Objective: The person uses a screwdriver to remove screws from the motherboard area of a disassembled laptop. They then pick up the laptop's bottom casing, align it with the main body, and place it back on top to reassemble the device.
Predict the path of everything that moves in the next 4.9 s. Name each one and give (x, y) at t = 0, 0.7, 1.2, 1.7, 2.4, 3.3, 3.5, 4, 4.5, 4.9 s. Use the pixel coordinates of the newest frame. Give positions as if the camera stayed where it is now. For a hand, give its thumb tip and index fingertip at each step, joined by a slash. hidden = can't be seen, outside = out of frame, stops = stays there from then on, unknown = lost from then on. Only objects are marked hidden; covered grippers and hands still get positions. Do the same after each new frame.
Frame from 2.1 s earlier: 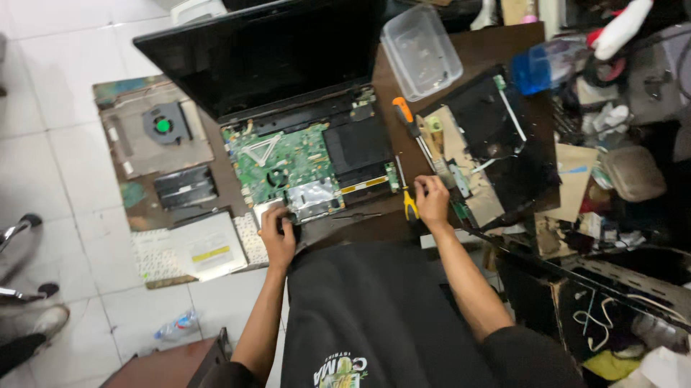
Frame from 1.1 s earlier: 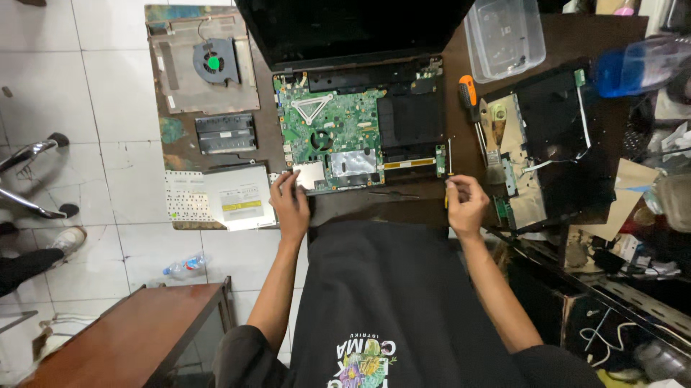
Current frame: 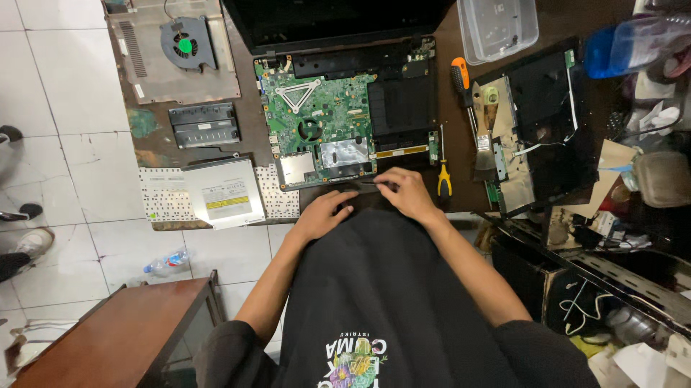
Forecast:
left hand: (351, 206)/(357, 193) (332, 211)/(338, 197) stops
right hand: (379, 187)/(375, 181) (364, 176)/(361, 174) (365, 175)/(363, 172) (365, 178)/(364, 175) (368, 177)/(364, 171) (361, 177)/(360, 172) (366, 174)/(364, 171) (359, 179)/(360, 177) (363, 175)/(364, 172) (367, 169)/(368, 168)

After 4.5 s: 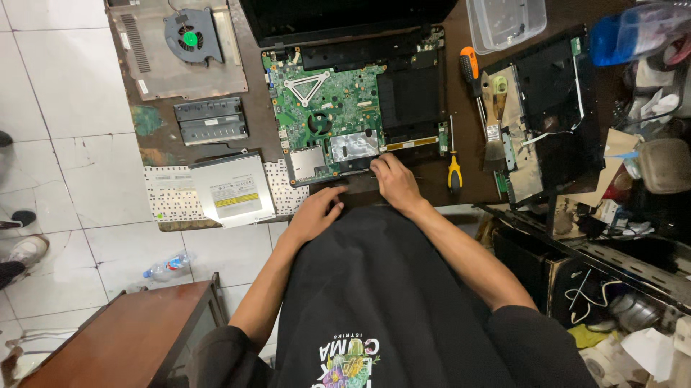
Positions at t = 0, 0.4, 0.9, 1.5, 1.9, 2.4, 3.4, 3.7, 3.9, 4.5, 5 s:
yellow and black screwdriver: (453, 161) (453, 161) (453, 161) (459, 159) (486, 164) (418, 171) (409, 172) (406, 174) (404, 178) (414, 173) (418, 174)
left hand: (341, 204)/(347, 189) (342, 204)/(346, 187) (342, 203)/(346, 188) (362, 197)/(366, 191) (360, 186)/(364, 180) (369, 178)/(368, 166) (371, 172)/(369, 168) stops
right hand: (372, 168)/(373, 165) (377, 162)/(377, 161) (382, 169)/(380, 164) (452, 176)/(472, 157) (483, 176)/(510, 168) (414, 177)/(426, 165) (405, 180)/(415, 168) (401, 184)/(411, 171) (398, 189)/(405, 176) (410, 184)/(421, 170) (414, 181)/(426, 170)

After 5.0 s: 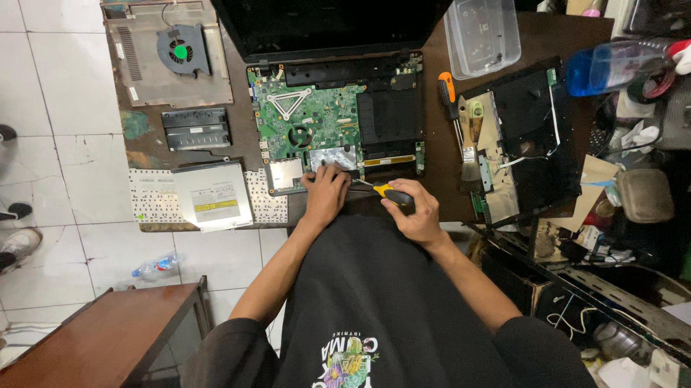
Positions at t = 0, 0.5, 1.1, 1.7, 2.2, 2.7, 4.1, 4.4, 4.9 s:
yellow and black screwdriver: (383, 191) (423, 185) (413, 202) (424, 220) (433, 228) (416, 219) (418, 207) (428, 194) (466, 110)
left hand: (347, 184)/(346, 183) (328, 180)/(329, 179) (353, 200)/(357, 198) (365, 206)/(367, 202) (379, 204)/(380, 200) (364, 193)/(365, 192) (353, 168)/(366, 166) (346, 159)/(344, 149) (396, 129)/(397, 112)
right hand: (382, 197)/(394, 187) (433, 183)/(450, 176) (431, 200)/(442, 190) (433, 225)/(451, 221) (438, 238)/(439, 230) (423, 232)/(422, 224) (420, 221)/(430, 209) (431, 204)/(451, 186) (466, 116)/(499, 105)

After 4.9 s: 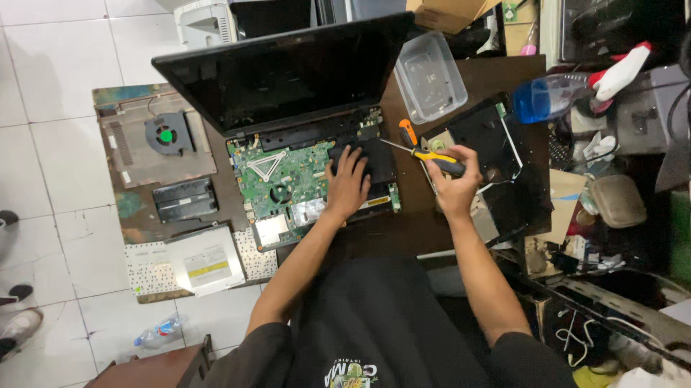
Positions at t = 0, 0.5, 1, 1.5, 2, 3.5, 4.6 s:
yellow and black screwdriver: (423, 155) (397, 134) (393, 132) (378, 121) (369, 117) (371, 120) (376, 120)
left hand: (367, 176)/(366, 160) (368, 159)/(363, 139) (367, 159)/(363, 140) (364, 157)/(364, 139) (364, 158)/(361, 142) (381, 130)/(377, 77) (383, 133)/(390, 79)
right hand: (424, 160)/(450, 148) (396, 140)/(409, 123) (391, 138)/(399, 122) (378, 129)/(396, 116) (357, 115)/(378, 105) (376, 126)/(381, 109) (387, 125)/(387, 116)

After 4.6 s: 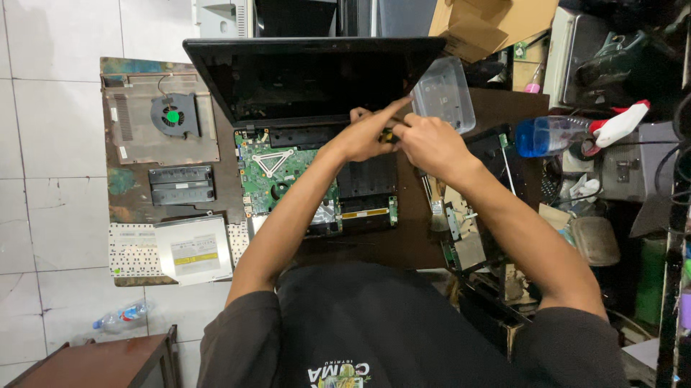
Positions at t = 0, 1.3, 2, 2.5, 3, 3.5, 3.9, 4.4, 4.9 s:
yellow and black screwdriver: (389, 136) (388, 139) (384, 140) (388, 137) hidden hidden hidden (422, 156) (424, 247)
left hand: (393, 149)/(407, 98) (393, 160)/(396, 121) (372, 141)/(386, 108) (306, 177)/(313, 168) (300, 204)/(305, 186) (303, 203)/(310, 190) (303, 202)/(309, 190) (303, 205)/(309, 192) (369, 168)/(369, 146)
right hand: (400, 143)/(401, 134) (399, 134)/(414, 135) (390, 135)/(411, 138) (402, 151)/(388, 138) (390, 149)/(396, 147) (386, 147)/(389, 149) (390, 150)/(395, 145) (422, 167)/(432, 156) (424, 256)/(428, 249)

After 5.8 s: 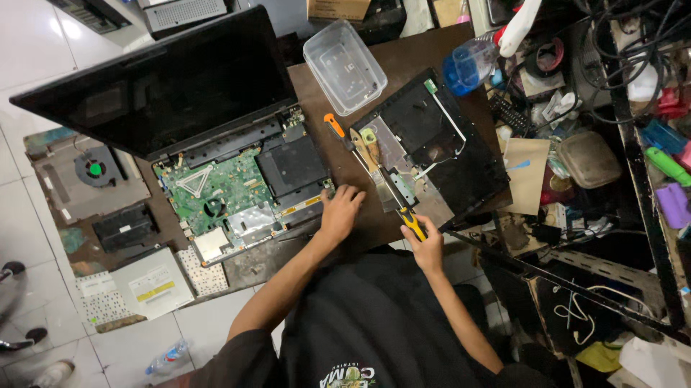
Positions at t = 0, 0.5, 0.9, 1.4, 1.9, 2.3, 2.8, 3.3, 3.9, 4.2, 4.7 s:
yellow and black screwdriver: (407, 217) (393, 223) (344, 246) (317, 254) (304, 263) (300, 262) (297, 264) (306, 255) (307, 254) (309, 254) (308, 260)
left hand: (358, 204)/(363, 196) (360, 221)/(369, 211) (297, 244)/(304, 242) (273, 264)/(273, 260) (265, 261)/(264, 255) (255, 266)/(252, 252) (262, 263)/(258, 253) (267, 250)/(265, 243) (270, 248)/(270, 243) (266, 249)/(265, 242) (275, 256)/(273, 248)
right hand: (402, 228)/(412, 217) (394, 238)/(400, 224) (351, 258)/(351, 244) (326, 266)/(325, 251) (313, 274)/(311, 260) (309, 272)/(307, 259) (306, 274)/(304, 261) (313, 268)/(313, 254) (315, 265)/(313, 251) (316, 264)/(315, 249) (316, 270)/(314, 253)

